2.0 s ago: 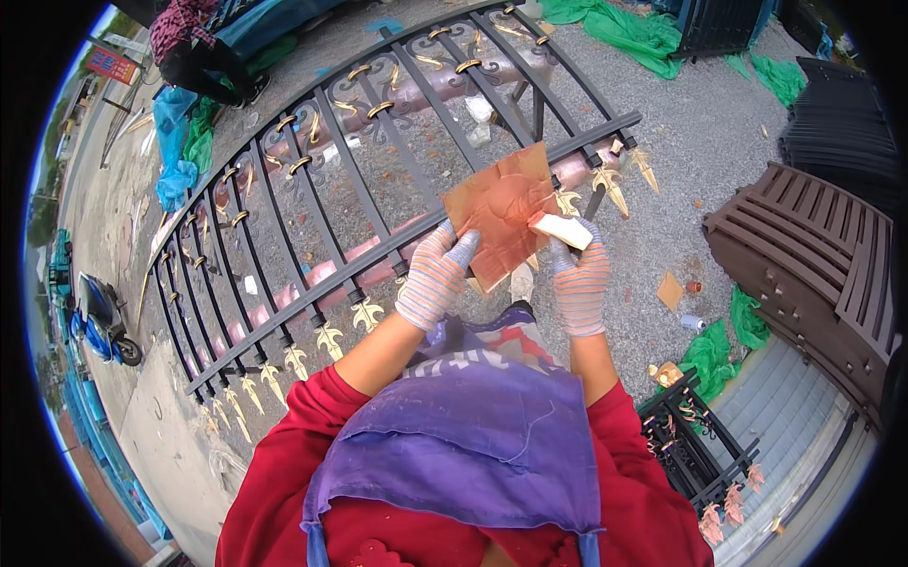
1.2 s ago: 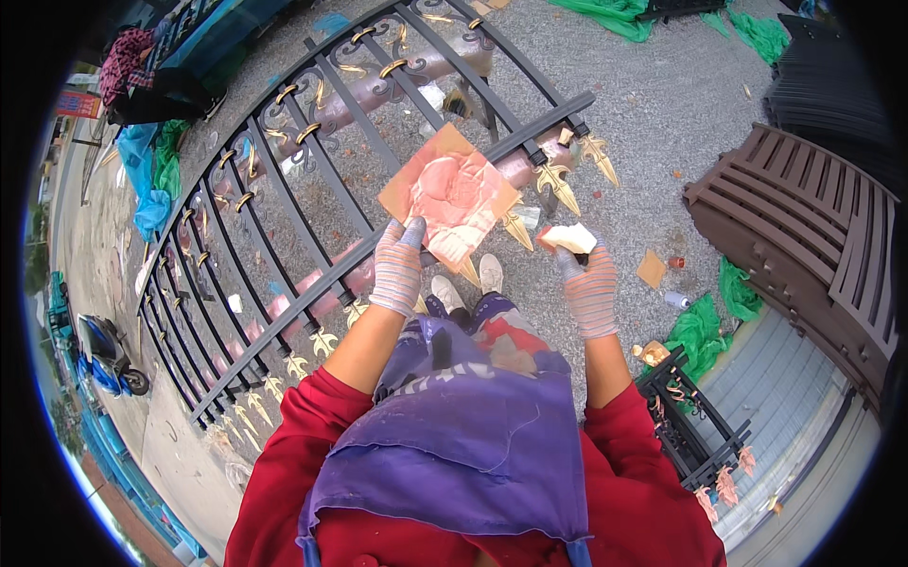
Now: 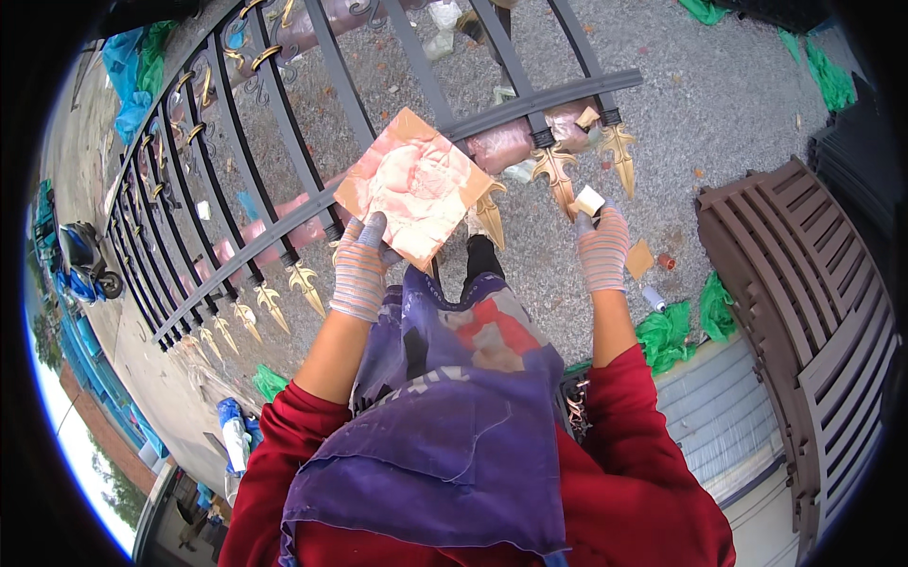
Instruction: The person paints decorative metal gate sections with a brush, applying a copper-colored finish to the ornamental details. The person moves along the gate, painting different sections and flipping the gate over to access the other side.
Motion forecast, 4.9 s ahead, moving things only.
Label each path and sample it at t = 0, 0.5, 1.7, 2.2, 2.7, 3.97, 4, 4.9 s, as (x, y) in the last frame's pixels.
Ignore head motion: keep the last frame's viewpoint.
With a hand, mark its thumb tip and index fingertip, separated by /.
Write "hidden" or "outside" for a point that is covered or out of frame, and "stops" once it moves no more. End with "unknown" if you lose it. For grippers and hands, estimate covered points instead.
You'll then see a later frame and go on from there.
cardboard palette with copper paint: (413, 186) (421, 183) (405, 186) (418, 186) (425, 190) (432, 196) (435, 195) (470, 178)
pale sponge applicator with copper tip: (587, 201) (565, 163) (568, 171) (548, 167) (583, 159) (584, 167) (593, 168) (530, 201)
left hand: (383, 216)/(382, 205) (385, 210)/(385, 204) (373, 210)/(377, 199) (381, 215)/(385, 209) (393, 222)/(392, 213) (396, 221)/(400, 222) (398, 222)/(402, 222) (440, 221)/(445, 209)
right hand: (575, 207)/(588, 202) (556, 190)/(567, 187) (567, 184)/(572, 165) (554, 173)/(557, 155) (581, 165)/(585, 149) (594, 178)/(597, 167) (600, 178)/(605, 168) (516, 211)/(531, 197)

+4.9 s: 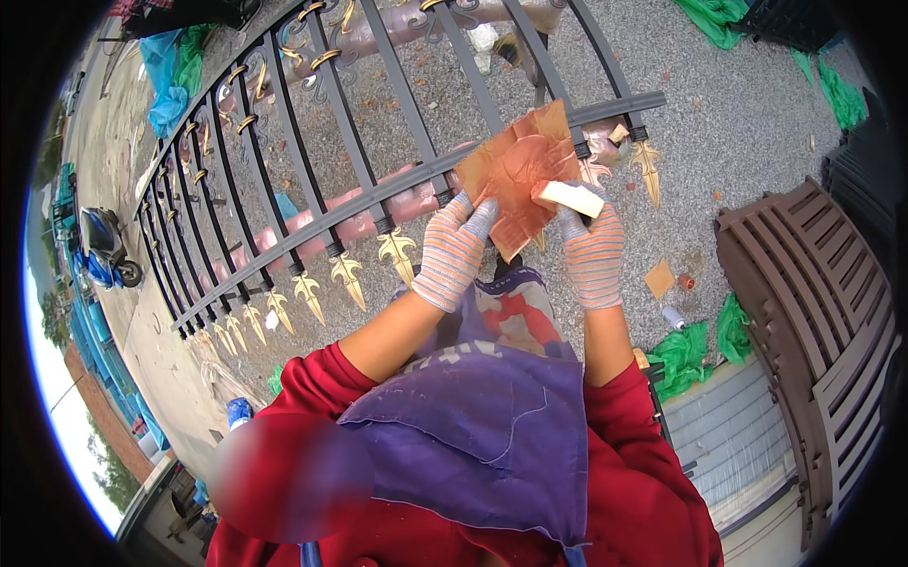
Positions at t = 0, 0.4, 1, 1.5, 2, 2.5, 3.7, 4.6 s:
cardboard palette with copper paint: (521, 176) (480, 167) (484, 182) (488, 182) (489, 180) (482, 175) (467, 179) (518, 171)
pale sponge applicator with copper tip: (570, 198) (613, 222) (613, 194) (593, 190) (602, 215) (631, 177) (582, 174) (637, 143)
left hand: (494, 212)/(497, 202) (450, 200)/(453, 200) (455, 206)/(454, 210) (454, 205)/(457, 207) (458, 204)/(457, 203) (454, 200)/(452, 202) (438, 204)/(440, 200) (489, 191)/(486, 194)
right hand: (559, 206)/(571, 196) (601, 231)/(613, 228) (608, 209)/(619, 202) (598, 211)/(606, 200) (608, 226)/(616, 214) (624, 181)/(628, 166) (589, 192)/(593, 177) (624, 149)/(634, 147)

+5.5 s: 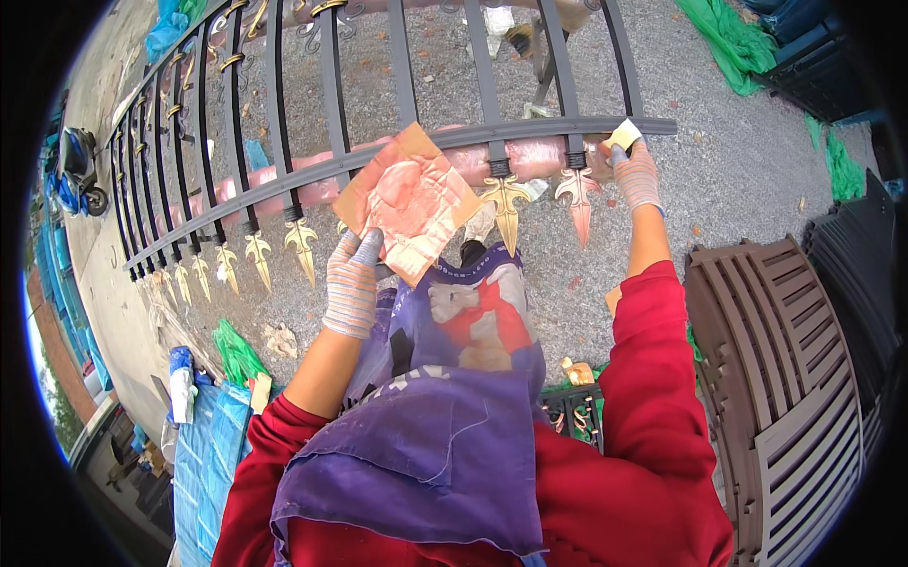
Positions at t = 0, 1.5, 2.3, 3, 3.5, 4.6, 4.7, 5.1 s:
cardboard palette with copper paint: (407, 201) (369, 205) (343, 226) (392, 197) (392, 194) (390, 206) (369, 208) (279, 245)
pale sponge applicator with copper tip: (623, 136) (658, 181) (657, 176) (660, 152) (663, 154) (636, 133) (634, 152) (440, 265)
small tan sponge piece: (604, 149) (634, 190) (613, 164) (620, 136) (623, 141) (589, 132) (584, 150) hidden
left hand: (377, 232)/(379, 234) (340, 240)/(340, 238) (318, 260)/(319, 254) (362, 227)/(363, 228) (362, 224)/(360, 229) (359, 236)/(359, 237) (342, 238)/(343, 239) (264, 282)/(267, 272)
right hand: (615, 147)/(623, 138) (639, 190)/(646, 186) (661, 177)/(642, 163) (651, 147)/(651, 142) (653, 149)/(645, 144) (629, 137)/(621, 130) (623, 157)/(613, 148) (433, 283)/(439, 259)

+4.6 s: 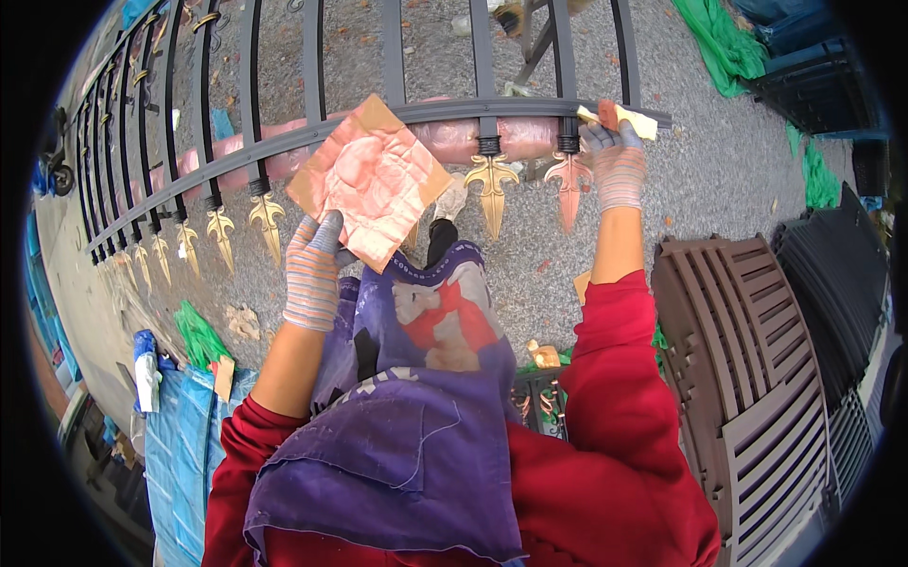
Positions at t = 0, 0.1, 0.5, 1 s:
cardboard palette with copper paint: (369, 181) (346, 183) (244, 224) (208, 344)
pale sponge applicator with copper tip: (630, 120) (629, 139) (421, 247) (320, 305)
small tan sponge piece: (586, 115) (583, 133) hidden hidden
left hand: (334, 215)/(333, 216) (314, 216)/(315, 217) (228, 267)/(231, 255) (215, 372)/(216, 362)
right hand: (624, 124)/(614, 116) (618, 143)/(607, 133) (412, 266)/(419, 241) (326, 322)/(325, 305)

